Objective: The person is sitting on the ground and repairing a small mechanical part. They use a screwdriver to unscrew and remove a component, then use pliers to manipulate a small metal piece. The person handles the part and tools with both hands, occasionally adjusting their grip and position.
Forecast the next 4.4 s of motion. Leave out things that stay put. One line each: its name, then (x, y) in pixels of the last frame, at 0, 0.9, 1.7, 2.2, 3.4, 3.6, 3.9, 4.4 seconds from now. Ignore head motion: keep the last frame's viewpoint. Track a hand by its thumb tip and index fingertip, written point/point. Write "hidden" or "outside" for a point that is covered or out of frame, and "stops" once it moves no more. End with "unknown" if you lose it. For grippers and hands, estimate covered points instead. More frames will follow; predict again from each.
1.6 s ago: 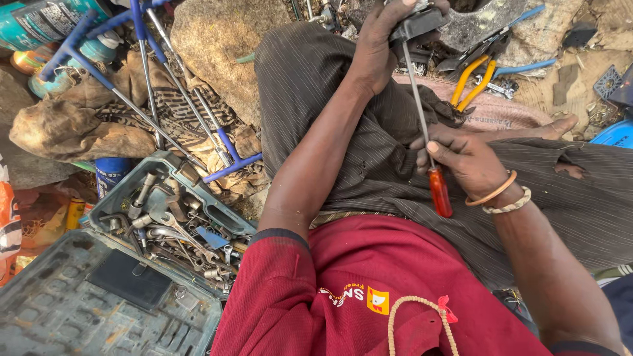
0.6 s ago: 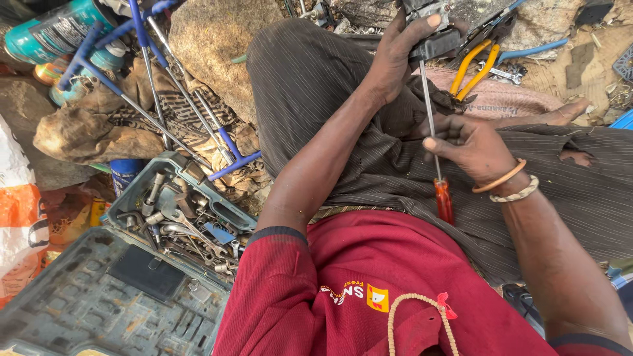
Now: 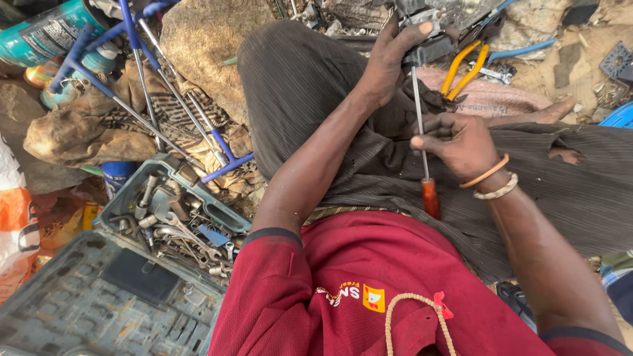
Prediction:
small silver carburetor: (423, 22) (428, 20) (430, 24) (436, 27) (436, 23) (432, 21) (434, 22) (438, 24)
left hand: (424, 34)/(434, 13) (429, 27)/(435, 12) (437, 36)/(440, 12) (437, 37)/(434, 5) (440, 37)/(443, 3) (441, 36)/(444, 3) (441, 38)/(445, 2) (443, 41)/(449, 11)
right hand: (418, 141)/(419, 133) (413, 139)/(406, 128) (417, 137)/(424, 129) (415, 140)/(415, 132) (417, 132)/(416, 126) (417, 132)/(428, 127) (420, 133)/(428, 126) (421, 129)/(415, 123)

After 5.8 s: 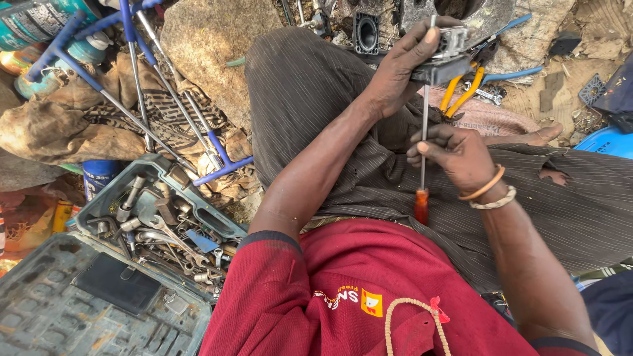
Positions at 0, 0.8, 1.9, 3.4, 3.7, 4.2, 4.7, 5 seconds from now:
red-handled screwdriver: (424, 153) (421, 160) (421, 161) (424, 159) (422, 158) (421, 158) (420, 152) (467, 166)
small silver carburetor: (448, 41) (442, 46) (443, 46) (451, 46) (447, 47) (446, 45) (428, 30) hidden
black plastic carburetor housing: (443, 70) (438, 70) (439, 71) (442, 73) (439, 74) (440, 72) (421, 48) (399, 38)
left hand: (431, 40)/(455, 26) (424, 41)/(448, 36) (425, 45)/(448, 39) (428, 46)/(452, 32) (428, 45)/(451, 37) (425, 44)/(445, 34) (401, 26)/(422, 19) (381, 18)/(405, 14)
right hand: (421, 145)/(417, 138) (417, 148)/(418, 145) (419, 152)/(417, 146) (417, 155)/(424, 148) (417, 159)/(420, 151) (412, 159)/(420, 150) (413, 195)/(426, 158) (439, 199)/(448, 169)

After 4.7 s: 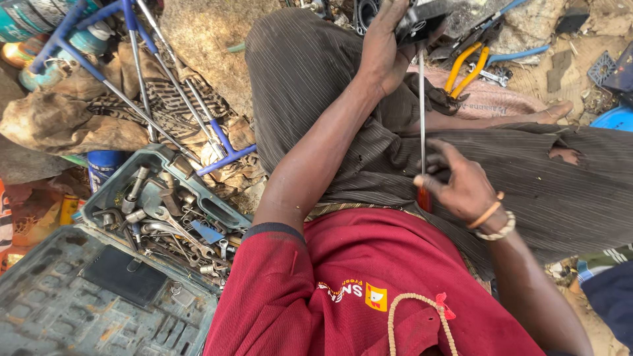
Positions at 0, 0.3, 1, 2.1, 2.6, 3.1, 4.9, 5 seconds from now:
red-handled screwdriver: (422, 133) (472, 145) (444, 124) (431, 122) (539, 95) (547, 60) (527, 86) (529, 92)
small silver carburetor: (427, 5) hidden hidden hidden (468, 69) (511, 62) (490, 102) (492, 104)
black plastic carburetor housing: (420, 25) (397, 16) (398, 19) (401, 20) (441, 75) (446, 83) hidden hidden
left hand: (399, 3)/outside outside outside (385, 1)/outside (464, 94)/(473, 44) (449, 91)/(457, 70) unknown
right hand: (417, 178)/(429, 139) (443, 180)/(452, 150) (443, 184)/(462, 159) (434, 174)/(449, 152) (482, 113)/(502, 95) (523, 53)/(534, 49) (505, 111)/(500, 85) (508, 111)/(498, 84)

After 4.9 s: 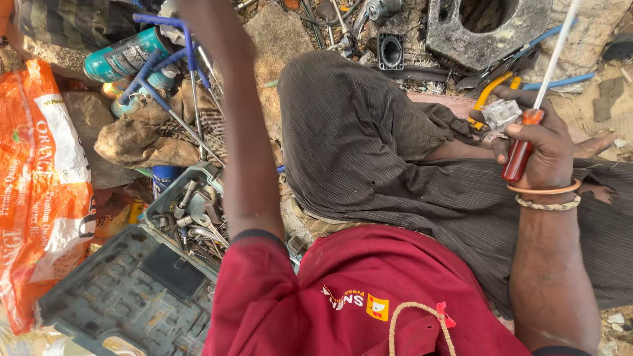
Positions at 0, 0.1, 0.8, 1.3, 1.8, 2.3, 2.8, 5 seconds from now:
red-handled screwdriver: (539, 99) (535, 106) (511, 127) (492, 127) (485, 131) (504, 132) (495, 134) (595, 73)
small silver carburetor: (500, 115) (501, 116) (501, 120) (492, 114) (483, 121) (490, 108) (492, 109) outside
right hand: (515, 123)/(512, 98) (516, 123)/(508, 97) (532, 121)/(505, 101) (525, 110)/(485, 111) (518, 110)/(479, 108) (514, 112)/(502, 105) (527, 108)/(483, 112) outside/(427, 2)

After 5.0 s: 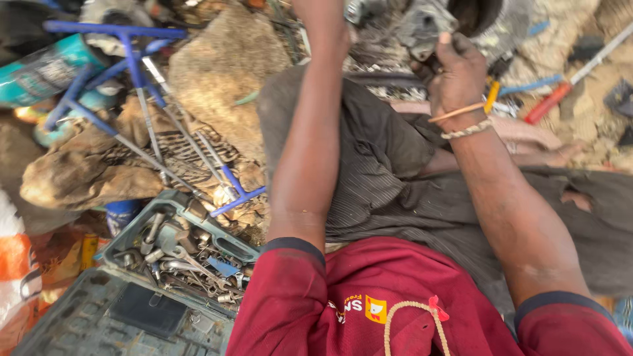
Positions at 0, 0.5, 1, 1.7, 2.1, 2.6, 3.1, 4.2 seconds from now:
small silver carburetor: (425, 27) hidden hidden (459, 30) (457, 47) (458, 46) (459, 41) hidden
flat dark metal file: (381, 79) (381, 79) (385, 81) (504, 65) (492, 60) (496, 72) (470, 66) (477, 70)
right hand: (449, 29)/(437, 33) (382, 8)/(387, 13) (401, 91)/(397, 70) (504, 104)/(516, 88) (515, 95)/(538, 73) (491, 94)/(507, 78) (485, 91)/(493, 91) (495, 88)/(499, 97)

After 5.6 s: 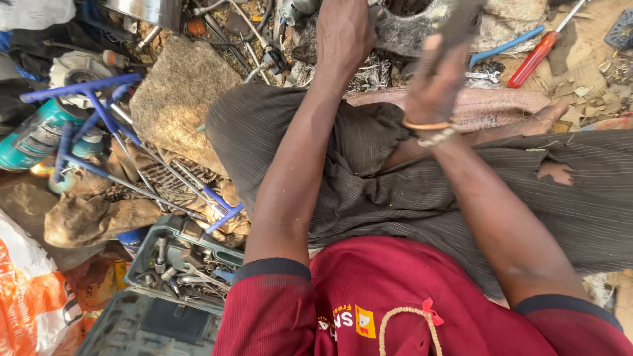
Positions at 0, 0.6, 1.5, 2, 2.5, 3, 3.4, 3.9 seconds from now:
small silver carburetor: hidden hidden hidden hidden hidden outside outside (388, 39)
flat dark metal file: (457, 30) (424, 29) (400, 23) (419, 20) (481, 24) outside stops
yellow-handled pliers: (435, 82) (435, 82) (435, 82) (435, 82) (435, 82) (444, 41) (505, 18) (593, 77)
right hand: (428, 38)/(431, 33) (418, 39)/(423, 49) (410, 34)/(417, 44) (424, 27)/(434, 13) (466, 38)/(472, 45) (440, 43)/(482, 23) (488, 17)/(517, 10) (560, 47)/(584, 46)

